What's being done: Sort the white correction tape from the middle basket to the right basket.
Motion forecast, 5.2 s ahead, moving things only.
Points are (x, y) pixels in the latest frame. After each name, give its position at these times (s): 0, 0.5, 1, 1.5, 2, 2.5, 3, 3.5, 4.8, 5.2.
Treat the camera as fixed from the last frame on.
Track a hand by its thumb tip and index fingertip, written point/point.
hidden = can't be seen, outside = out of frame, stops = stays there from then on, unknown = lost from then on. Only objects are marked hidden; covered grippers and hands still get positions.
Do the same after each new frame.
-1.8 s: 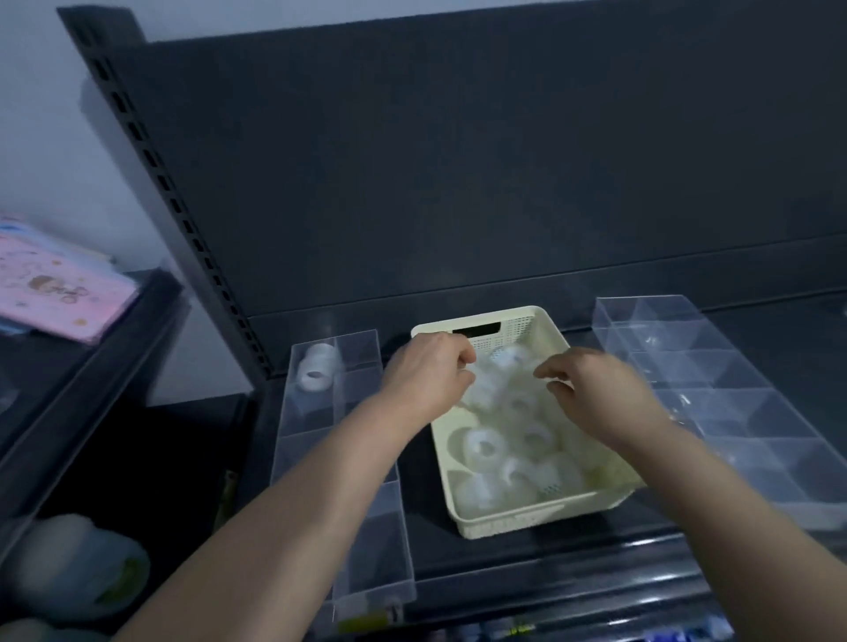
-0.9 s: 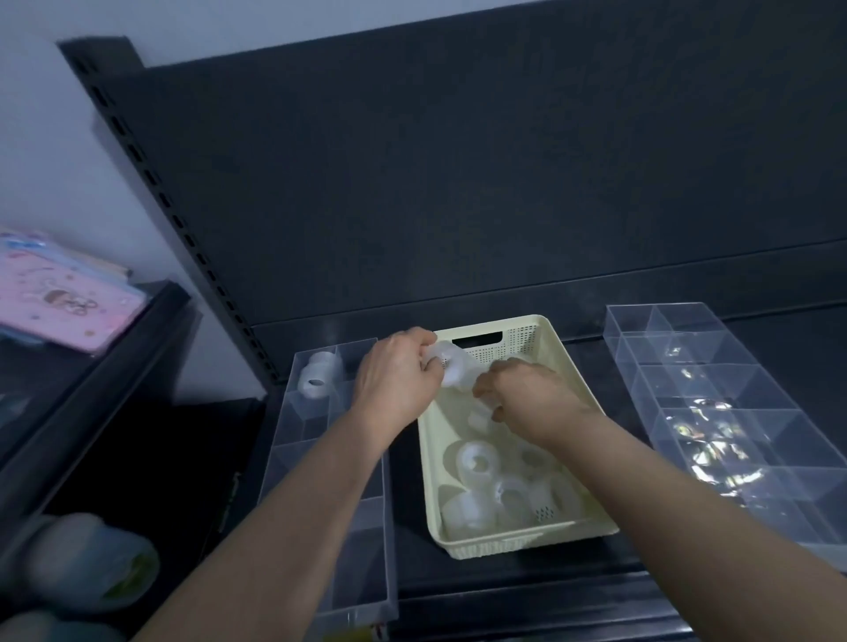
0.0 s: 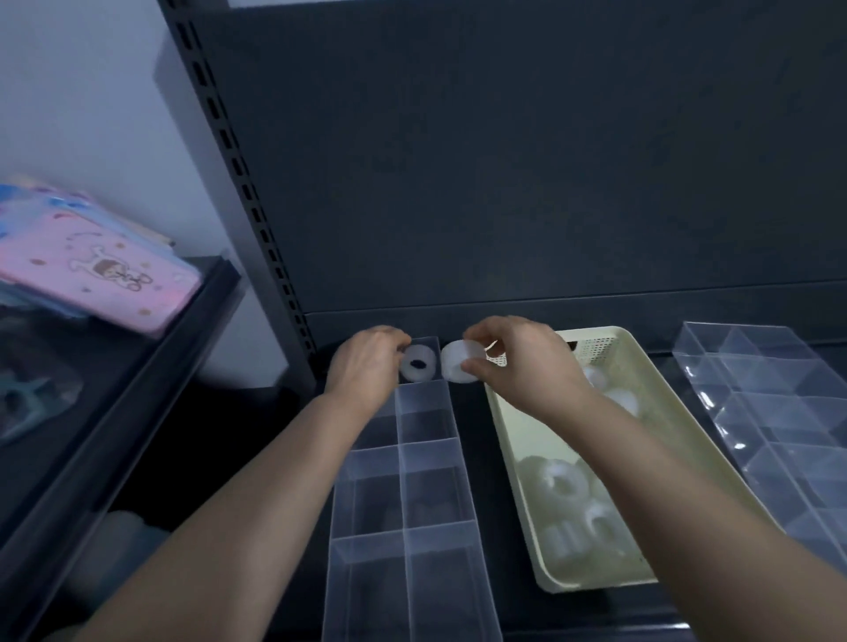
white tape roll: (462, 360) (416, 371) (418, 378) stops
white tape roll: hidden hidden hidden (562, 389) (540, 366) (396, 376) (380, 413) hidden (372, 410) (372, 410)
white tape roll: hidden hidden hidden (612, 391) (591, 389) (509, 367) (440, 400) (365, 419) (371, 434) (371, 434)
white tape roll: hidden hidden hidden hidden hidden hidden hidden hidden (566, 473) (551, 408)
left hand: (391, 348)/(405, 338) (350, 356)/(369, 341) (460, 353)/(477, 344) (546, 382)/(540, 366) (532, 365)/(522, 352) (374, 369)/(375, 356) (354, 406)/(373, 386) (305, 398)/(329, 374) (551, 445)/(552, 437) (533, 384)/(525, 391)
right hand: (465, 359)/(465, 336) (414, 372)/(412, 346) (582, 369)/(567, 353) (654, 421)/(630, 403) (597, 384)/(595, 362) (523, 359)/(509, 326) (453, 394)/(438, 369) (383, 415)/(369, 399) (659, 433)/(629, 419) (608, 421)/(585, 408)

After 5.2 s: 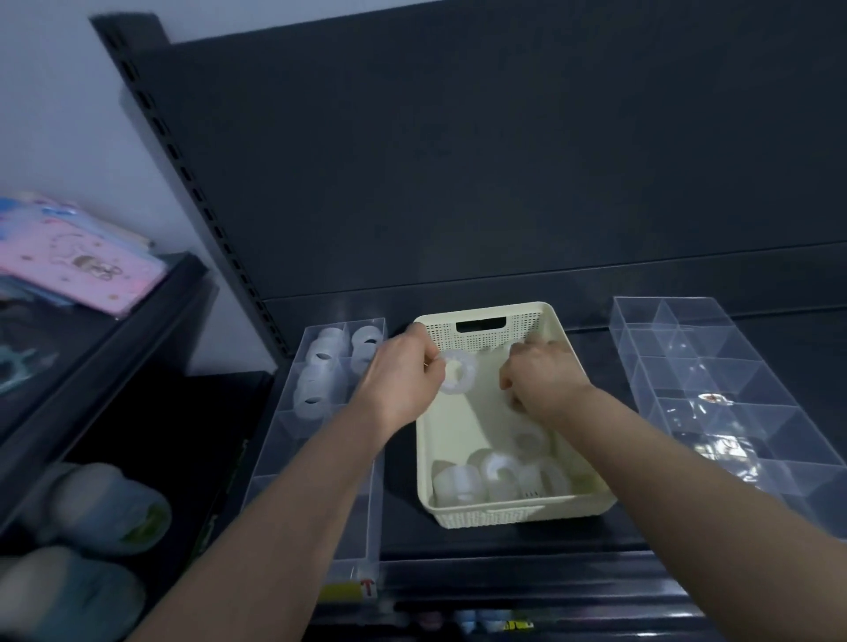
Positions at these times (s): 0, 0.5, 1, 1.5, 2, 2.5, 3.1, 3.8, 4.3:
white tape roll: (457, 371) (358, 365) stops
white tape roll: hidden (438, 359) (372, 362) (359, 387) stops
white tape roll: hidden hidden hidden hidden hidden hidden (431, 350) (283, 440) hidden
white tape roll: hidden hidden hidden hidden hidden hidden hidden (300, 410) (280, 448)
left hand: (438, 350)/(431, 356) (338, 354)/(344, 348) (315, 352)/(332, 337) (296, 349)/(317, 338) (454, 359)/(469, 353) (519, 427)/(505, 418) (427, 345)/(418, 322) (295, 426)/(300, 406) (242, 397)/(265, 380)
right hand: (520, 385)/(506, 376) (431, 356)/(438, 333) (364, 361)/(365, 338) (351, 389)/(348, 360) (545, 376)/(532, 361) (563, 376)/(547, 361) (510, 354)/(512, 340) (310, 406)/(313, 382) (285, 450)/(284, 418)

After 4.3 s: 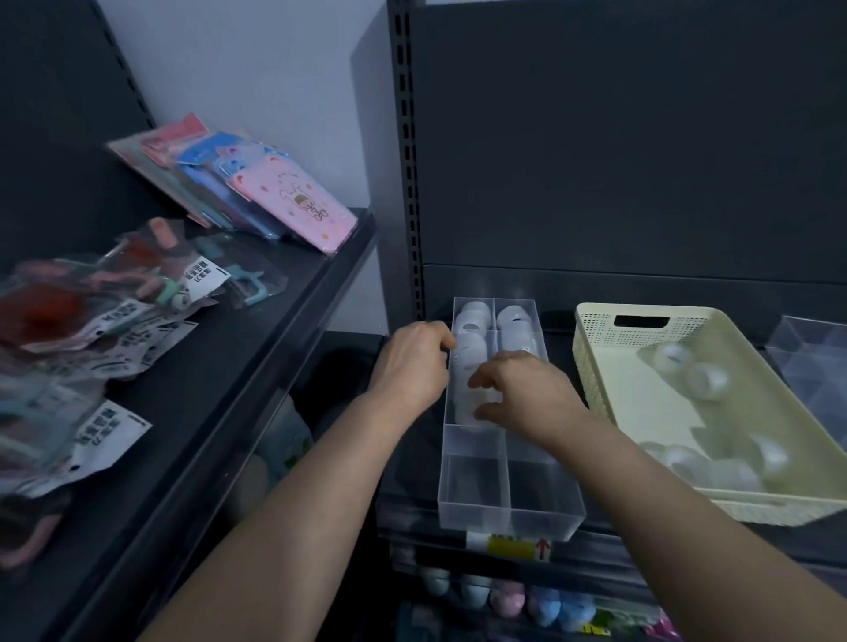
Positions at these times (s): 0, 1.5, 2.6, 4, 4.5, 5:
white tape roll: hidden (629, 366) (515, 393) stops
white tape roll: hidden hidden (543, 385) (529, 413) stops
white tape roll: hidden hidden hidden hidden (666, 385) (491, 422)
left hand: (433, 348)/(451, 337) (641, 357)/(632, 345) (505, 363)/(497, 338) (716, 454)/(698, 439) (681, 372)/(663, 349) (502, 418)/(502, 406)
right hand: (471, 405)/(465, 375) (677, 428)/(671, 419) (544, 381)/(540, 359) (806, 418)/(780, 409) (743, 427)/(722, 405) (584, 400)/(571, 364)

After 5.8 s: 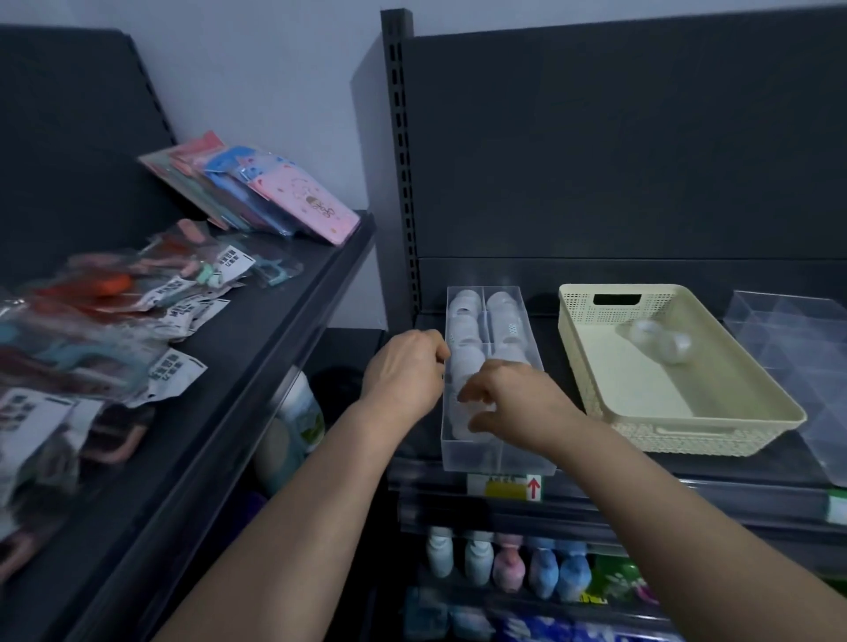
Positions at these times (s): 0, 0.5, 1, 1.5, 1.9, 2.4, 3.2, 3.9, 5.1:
cream plastic basket: (664, 368) (664, 368) (664, 368) (664, 368) (664, 368) (664, 368) (664, 368) (664, 368) (684, 345)
white tape roll: (646, 334) (646, 334) (646, 334) (613, 354) (614, 354) (582, 315) hidden hidden (532, 401)
white tape roll: (674, 347) (674, 347) (674, 347) (662, 343) (651, 339) (636, 334) (537, 403) (520, 425) (520, 425)
left hand: (435, 354)/(445, 344) (530, 320)/(542, 319) (639, 318)/(657, 321) (610, 331)/(608, 335) (614, 332)/(607, 334) (588, 299)/(579, 291) (493, 372)/(496, 362) (510, 359)/(523, 353) (648, 363)/(594, 323)
right hand: (467, 416)/(455, 389) (591, 362)/(579, 355) (736, 321)/(715, 317) (675, 321)/(677, 315) (676, 329)/(670, 310) (645, 320)/(634, 301) (549, 396)/(539, 367) (571, 389)/(558, 376) (745, 368)/(769, 319)

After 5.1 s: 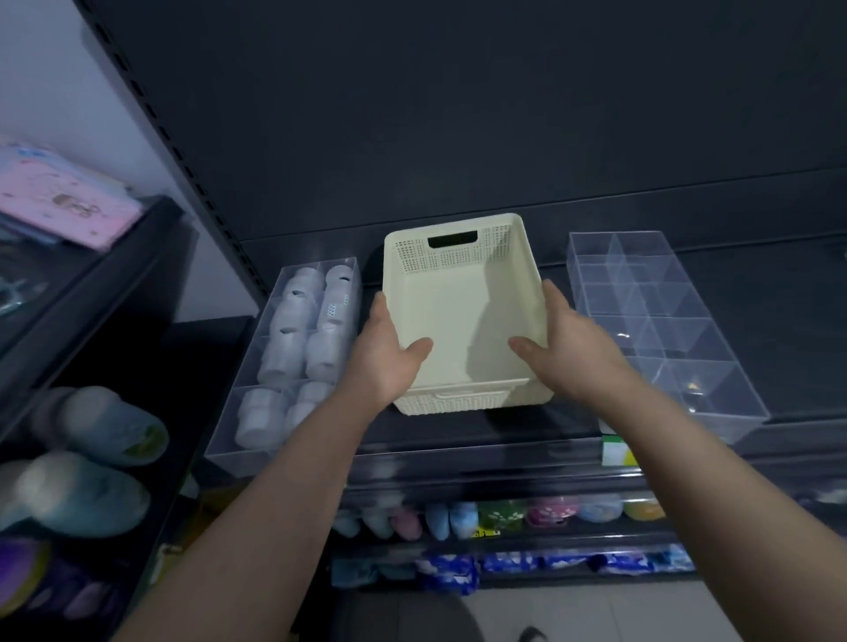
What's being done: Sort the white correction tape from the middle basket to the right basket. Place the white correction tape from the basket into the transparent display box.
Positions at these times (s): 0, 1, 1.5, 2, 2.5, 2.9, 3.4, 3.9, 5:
cream plastic basket: (463, 315) outside hidden outside outside outside outside outside hidden
left hand: (431, 338)/(392, 299) outside unknown

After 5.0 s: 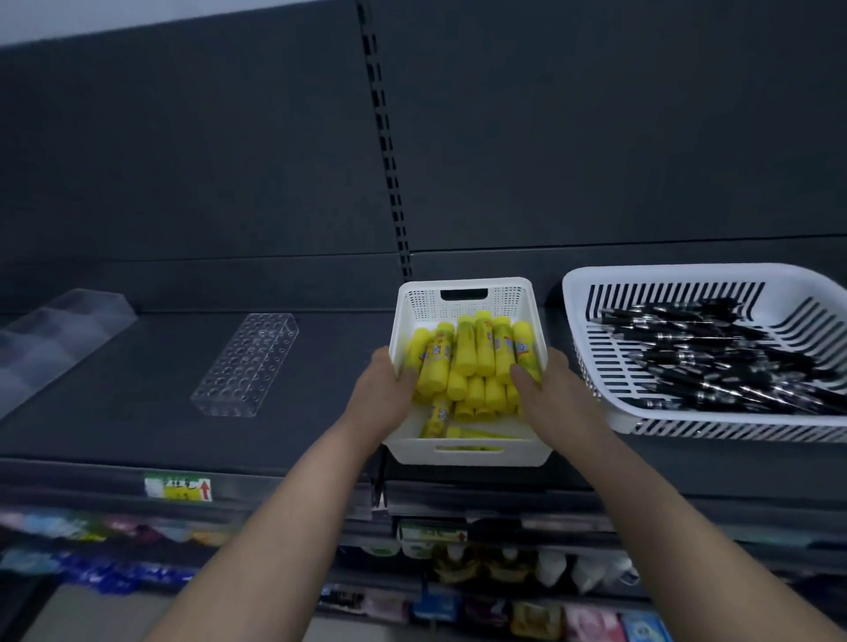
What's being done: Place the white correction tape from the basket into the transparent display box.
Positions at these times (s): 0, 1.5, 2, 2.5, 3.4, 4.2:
white basket of yellow glue sticks: (467, 373) outside outside outside outside outside
empty clear divided display box: (53, 344) (53, 344) (53, 344) (53, 344) (53, 344) (37, 371)
left hand: (412, 365)/(403, 355) outside outside outside outside outside
right hand: (516, 362)/(538, 360) outside outside outside outside outside/(1, 348)

